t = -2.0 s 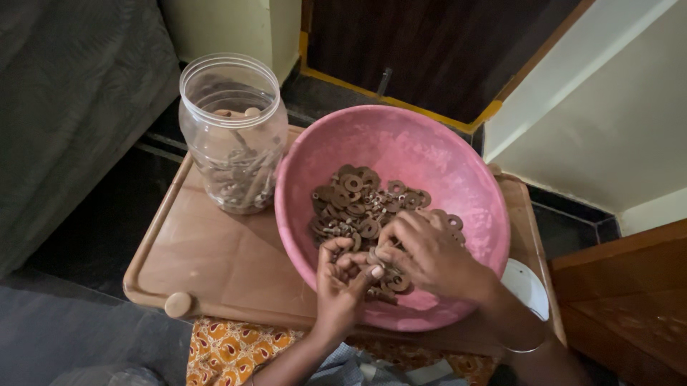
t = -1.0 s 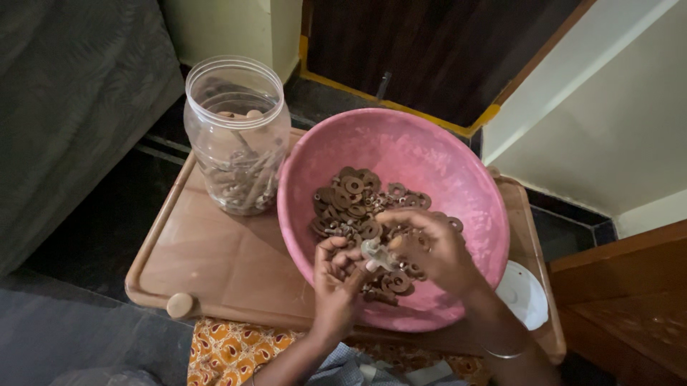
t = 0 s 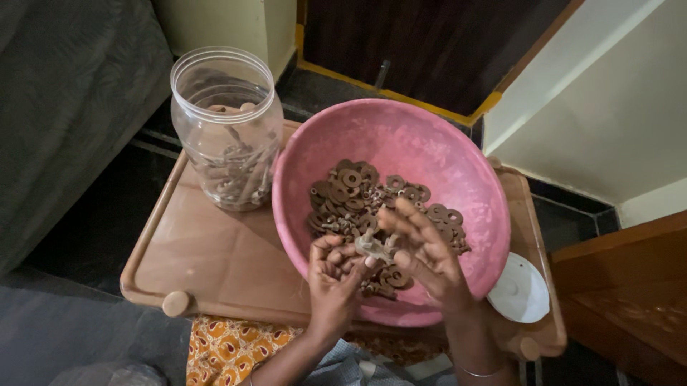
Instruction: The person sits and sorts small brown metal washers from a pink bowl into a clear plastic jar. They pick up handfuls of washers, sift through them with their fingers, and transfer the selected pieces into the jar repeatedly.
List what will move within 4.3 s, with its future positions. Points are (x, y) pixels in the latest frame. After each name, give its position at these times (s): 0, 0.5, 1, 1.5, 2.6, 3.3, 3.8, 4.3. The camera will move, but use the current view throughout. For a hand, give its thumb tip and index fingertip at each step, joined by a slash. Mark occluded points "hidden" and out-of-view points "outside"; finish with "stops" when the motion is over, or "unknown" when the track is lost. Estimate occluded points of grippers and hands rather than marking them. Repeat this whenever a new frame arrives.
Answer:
grey metal clamp with bolts: (375, 247) (374, 247) (369, 246) (369, 249) (217, 137) hidden hidden hidden
left hand: (362, 260)/(340, 239) (362, 262)/(339, 242) (361, 261)/(340, 243) (362, 264)/(341, 246) (230, 124)/(242, 106) (366, 271)/(354, 272) (367, 271)/(349, 276) (372, 268)/(348, 281)
right hand: (399, 258)/(399, 213) (400, 256)/(401, 209) (389, 256)/(394, 209) (394, 252)/(393, 211) (460, 237)/(467, 221) (442, 247)/(451, 196) (441, 243)/(436, 228) (441, 258)/(454, 248)

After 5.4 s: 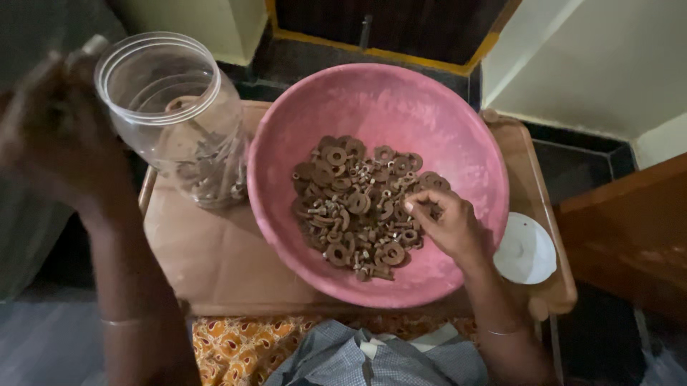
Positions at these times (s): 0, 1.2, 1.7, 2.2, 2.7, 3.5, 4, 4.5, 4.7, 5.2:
left hand: (88, 87)/(80, 73) (252, 228)/(250, 217) (282, 252)/(277, 244) (310, 255)/(305, 256) (310, 251)/(305, 255) (311, 253)/(309, 255) stops
right hand: (410, 205)/(411, 197) (388, 232)/(388, 223) (380, 239)/(380, 226) (334, 258)/(316, 223) (392, 235)/(378, 204) (407, 214)/(397, 197) (388, 194)/(383, 189) (382, 177)/(357, 162) (381, 173)/(368, 162) (361, 213)/(359, 197)

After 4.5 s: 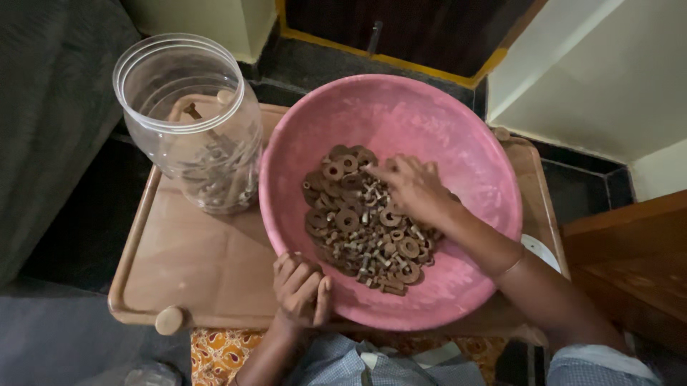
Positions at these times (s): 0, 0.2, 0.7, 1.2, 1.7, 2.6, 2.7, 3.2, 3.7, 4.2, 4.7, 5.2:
white tapered plastic piece: hidden hidden hidden hidden (367, 229) (350, 236) (350, 235) (351, 235) (351, 234) (350, 236) (347, 219) (353, 217)
left hand: (329, 277)/(324, 278) (328, 276)/(324, 277) (330, 275)/(325, 275) (331, 273)/(328, 277) (358, 261)/(343, 238) (347, 262)/(334, 255) (347, 261)/(334, 253) (347, 262)/(335, 258) (347, 260)/(336, 257) (346, 262)/(335, 261) (340, 245)/(334, 239) (346, 240)/(339, 233)
right hand: (396, 192)/(371, 175) (394, 187)/(381, 176) (372, 227)/(370, 211) (372, 225)/(373, 212) (380, 226)/(365, 221) (377, 228)/(376, 214) (384, 232)/(387, 216) (404, 225)/(406, 217) (379, 222)/(384, 206) (389, 201)/(395, 197) (385, 204)/(380, 204) (371, 204)/(363, 203)

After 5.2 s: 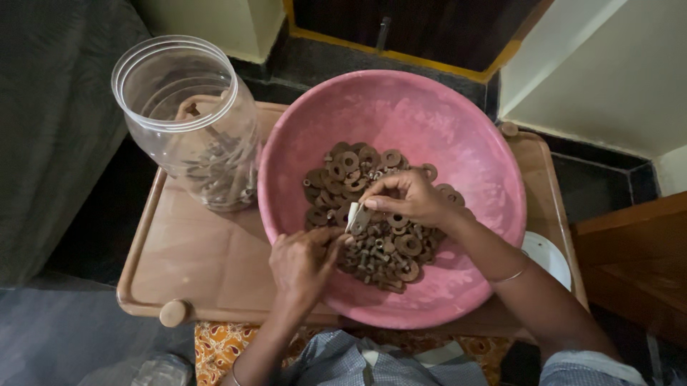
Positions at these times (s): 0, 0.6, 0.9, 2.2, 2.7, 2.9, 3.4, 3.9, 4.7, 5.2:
white tapered plastic piece: (352, 216) (352, 216) (341, 203) hidden hidden hidden hidden hidden hidden hidden
left hand: (345, 239)/(339, 231) (347, 244)/(336, 233) (330, 226)/(322, 215) (348, 245)/(325, 247) (349, 247)/(334, 244) (345, 250)/(333, 243) (344, 251)/(339, 241) (349, 252)/(341, 243) (368, 273)/(345, 268) (353, 261)/(334, 265)
right hand: (370, 203)/(363, 202) (369, 198)/(361, 199) (387, 164)/(378, 172) (379, 207)/(368, 175) (423, 203)/(420, 202) (432, 184)/(425, 181) (418, 181)/(410, 170) (415, 184)/(402, 176) (347, 182)/(333, 166) (337, 218)/(326, 183)

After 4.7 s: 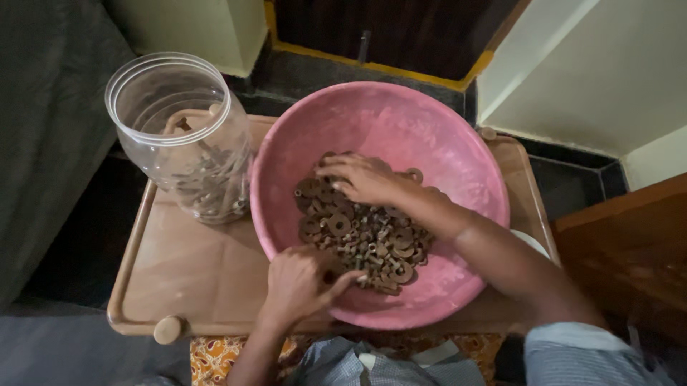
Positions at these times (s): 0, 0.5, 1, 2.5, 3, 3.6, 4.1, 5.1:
left hand: (360, 274)/(337, 271) (345, 263)/(325, 269) (343, 261)/(329, 261) (338, 278)/(331, 225) (346, 269)/(332, 265) (347, 270)/(329, 267) (344, 268)/(333, 265) (330, 258)/(331, 249)
right hand: (336, 187)/(321, 173) (327, 223)/(314, 190) (406, 205)/(393, 191) (405, 187)/(397, 183) (369, 217)/(352, 199) (387, 241)/(373, 221) (424, 180)/(418, 166) (398, 241)/(389, 219)

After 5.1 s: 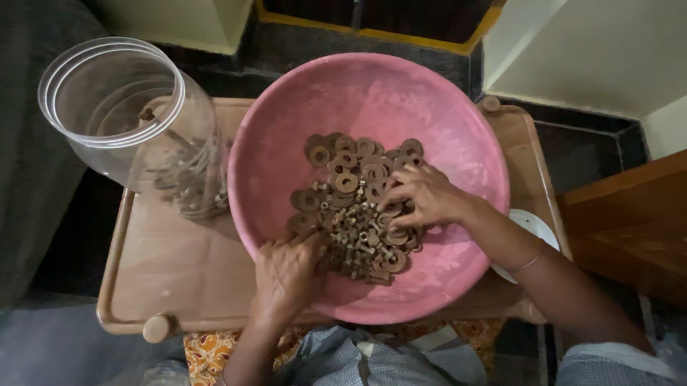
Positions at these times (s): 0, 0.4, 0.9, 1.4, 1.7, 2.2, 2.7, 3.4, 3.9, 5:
left hand: (322, 254)/(323, 245) (337, 255)/(325, 244) (336, 257)/(327, 240) (343, 250)/(321, 217) (244, 277)/(190, 241) (254, 279)/(189, 242) (308, 187)/(274, 158) (304, 204)/(278, 165) (340, 234)/(325, 205) (322, 211)/(320, 193)
right hand: (395, 231)/(386, 206) (415, 166)/(409, 161) (419, 153)/(419, 147) (418, 167)/(419, 159) (417, 167)/(418, 158) (402, 184)/(399, 173) (340, 191)/(317, 174) (355, 172)/(345, 161) (351, 197)/(337, 179) (460, 198)/(443, 174)

